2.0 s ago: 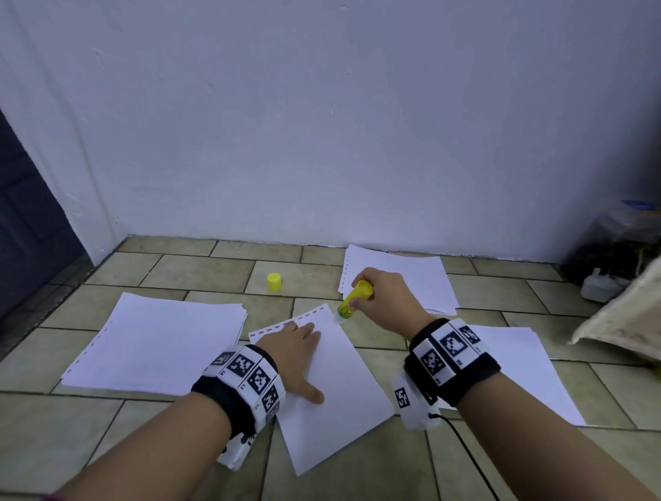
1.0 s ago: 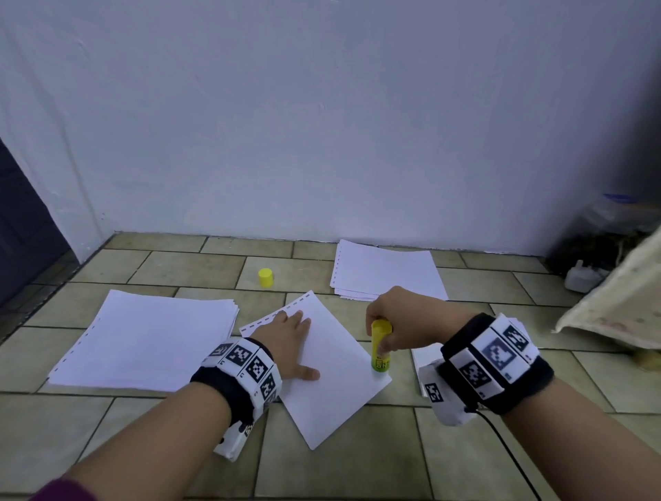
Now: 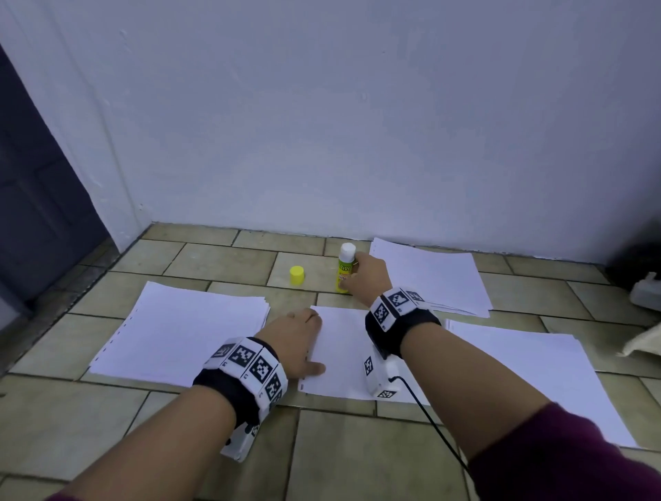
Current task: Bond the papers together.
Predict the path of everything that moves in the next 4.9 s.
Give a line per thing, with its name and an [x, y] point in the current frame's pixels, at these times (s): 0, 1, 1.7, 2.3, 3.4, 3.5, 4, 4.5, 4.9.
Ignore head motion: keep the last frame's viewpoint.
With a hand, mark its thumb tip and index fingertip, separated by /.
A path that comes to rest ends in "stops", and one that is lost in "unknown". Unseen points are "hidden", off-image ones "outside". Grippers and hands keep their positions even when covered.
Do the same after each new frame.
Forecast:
white perforated paper sheet: [346, 353] [399, 402] [399, 402] [399, 402] [399, 402] [399, 402] [399, 402] hidden hidden
white perforated paper sheet: [537, 372] [529, 370] [391, 340] [370, 349] [383, 359] [384, 359] [384, 361] [385, 371] [382, 368]
left hand: [326, 366]/[319, 320] [328, 391]/[328, 317] [327, 394]/[328, 319] [327, 395]/[325, 323] [316, 385]/[308, 325] [316, 384]/[309, 323] [317, 384]/[309, 320] [301, 404]/[313, 321] [310, 401]/[313, 321]
right hand: [341, 281]/[347, 268] [471, 401]/[490, 348] [371, 347]/[375, 338] [332, 345]/[351, 335] [325, 364]/[343, 330] [325, 366]/[344, 329] [322, 369]/[344, 328] [329, 378]/[345, 328] [341, 382]/[346, 329]

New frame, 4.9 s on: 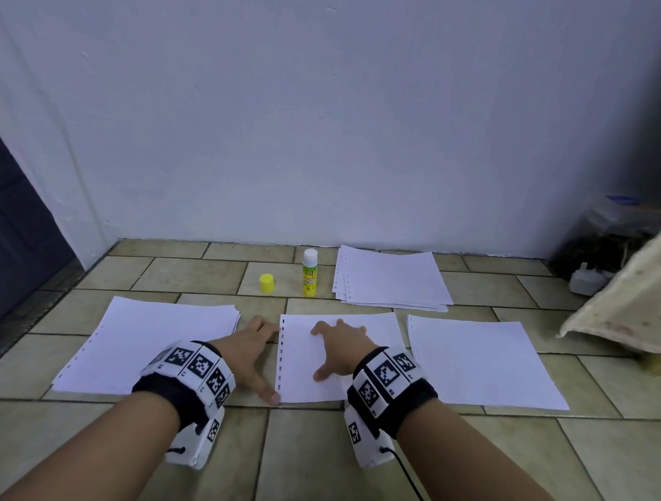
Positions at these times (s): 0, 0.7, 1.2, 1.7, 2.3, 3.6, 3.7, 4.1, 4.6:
white perforated paper sheet: [340, 356] [342, 355] [337, 357] [336, 364] [317, 395] [323, 382] [321, 382] [324, 361] [322, 361]
left hand: [280, 400]/[284, 325] [284, 380]/[286, 322] [284, 383]/[285, 323] [310, 369]/[289, 314] [295, 364]/[295, 336] [288, 353]/[266, 338] [273, 346]/[267, 335] [282, 384]/[273, 316] [284, 382]/[273, 317]
right hand: [311, 380]/[315, 331] [315, 363]/[309, 323] [355, 352]/[366, 315] [361, 360]/[373, 328] [328, 370]/[329, 337] [337, 343]/[331, 329] [320, 352]/[323, 338] [310, 357]/[300, 339] [339, 350]/[336, 318]

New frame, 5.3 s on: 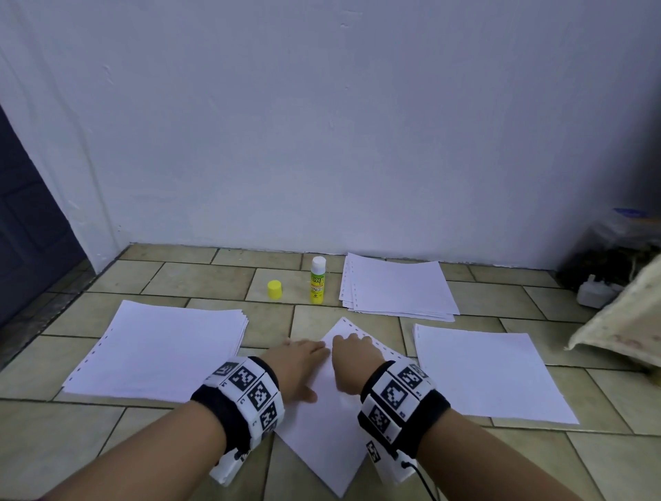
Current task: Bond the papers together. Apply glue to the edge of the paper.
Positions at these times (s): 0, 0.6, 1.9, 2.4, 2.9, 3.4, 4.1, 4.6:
white perforated paper sheet: [333, 403] [335, 386] [324, 366] [325, 366] [324, 363] [366, 335] [397, 280] [393, 285]
left hand: [319, 389]/[329, 338] [319, 393]/[301, 335] [299, 378]/[276, 331] [289, 392]/[272, 321] [290, 391]/[271, 319] [292, 403]/[301, 330] stops
right hand: [345, 360]/[345, 342] [311, 386]/[310, 330] [358, 387]/[363, 327] [358, 389]/[372, 321] [366, 388]/[354, 355] [428, 343]/[403, 311] [449, 292]/[432, 274] [416, 306]/[426, 290]

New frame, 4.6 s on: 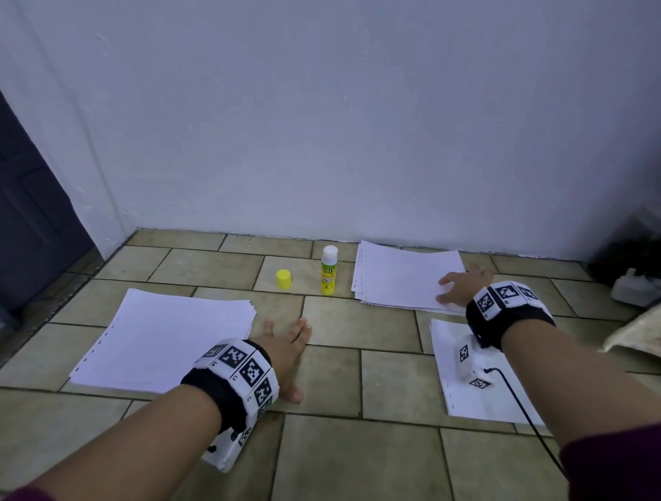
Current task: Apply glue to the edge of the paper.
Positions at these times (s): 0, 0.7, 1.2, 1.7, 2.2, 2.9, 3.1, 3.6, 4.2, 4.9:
yellow glue stick: [328, 271] [328, 271] [328, 271] [328, 271] [328, 271] [328, 271] [329, 270] [363, 288] [392, 309] [409, 343]
white perforated paper sheet: [165, 339] [165, 339] [202, 327] [235, 316] [324, 357] [329, 359] stops
right hand: [433, 298]/[444, 281] [413, 432]/[436, 338] [411, 430]/[436, 336] [408, 424]/[435, 334] [441, 349]/[432, 336] [336, 281]/[351, 262] [324, 275]/[338, 258] [361, 294]/[364, 281] [398, 315]/[390, 295] [408, 352]/[401, 327]

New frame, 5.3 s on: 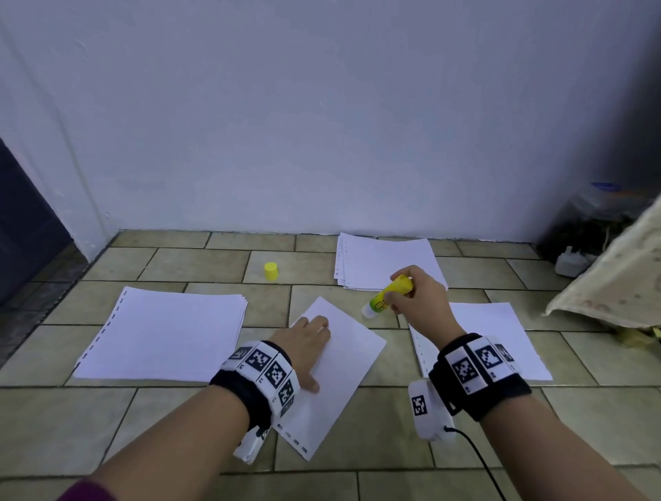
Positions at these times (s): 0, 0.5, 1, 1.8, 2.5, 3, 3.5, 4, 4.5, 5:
yellow glue stick: [387, 296] [356, 288] [355, 311] [385, 314] [368, 293] [371, 320] [391, 302] [371, 295] [352, 297] [386, 354]
white perforated paper sheet: [318, 372] [328, 364] [328, 364] [331, 361] [320, 358] [319, 355] [322, 369] [331, 364] stops
left hand: [318, 387]/[324, 338] [318, 372]/[318, 327] [319, 370]/[320, 322] [315, 375]/[308, 329] [324, 379]/[324, 335] [324, 375]/[326, 328] [322, 382]/[315, 337] [329, 377]/[319, 331] [330, 373]/[317, 329] [324, 371]/[317, 330]
right hand: [387, 293]/[391, 280] [355, 289]/[356, 276] [359, 309]/[348, 299] [380, 312]/[376, 300] [368, 291]/[365, 281] [374, 318]/[364, 307] [394, 299]/[391, 288] [369, 296]/[370, 284] [356, 298]/[349, 285] [387, 350]/[373, 342]

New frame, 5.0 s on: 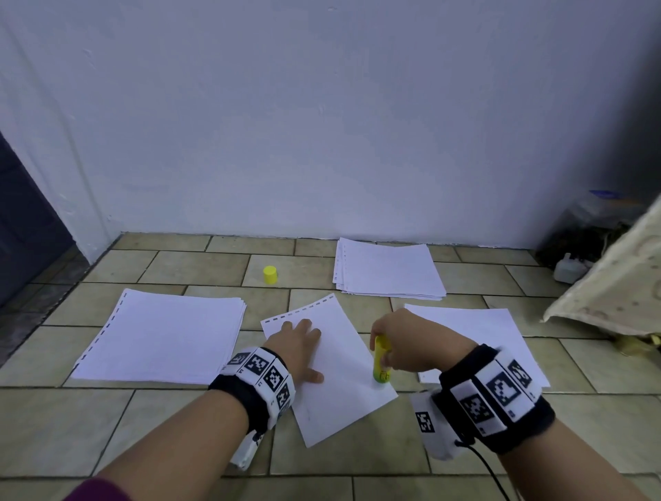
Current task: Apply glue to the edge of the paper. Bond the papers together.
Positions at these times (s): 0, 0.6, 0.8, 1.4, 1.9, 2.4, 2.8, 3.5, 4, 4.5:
yellow glue stick: [382, 358] [361, 277] [337, 268] [309, 275] stops
white perforated paper sheet: [328, 366] [332, 344] [323, 346] [312, 346] [334, 345] stops
white perforated paper sheet: [480, 336] [480, 336] [480, 336] [480, 336] [480, 336] [466, 340] [458, 312] [330, 355] [331, 356] [325, 355]
left hand: [322, 375]/[315, 334] [298, 368]/[295, 325] [296, 372]/[290, 318] [294, 372]/[291, 314] [295, 372]/[292, 315] [296, 376]/[294, 317] [299, 376]/[296, 318] [300, 385]/[297, 330] [300, 386]/[300, 330] [287, 383]/[283, 326]
right hand: [384, 355]/[370, 346] [370, 269]/[359, 282] [334, 271]/[330, 273] [308, 289]/[308, 276] [375, 316]/[389, 290] [428, 360]/[446, 326] [468, 321]/[458, 324] [301, 354]/[321, 336] [295, 356]/[316, 335] [292, 360]/[314, 327]

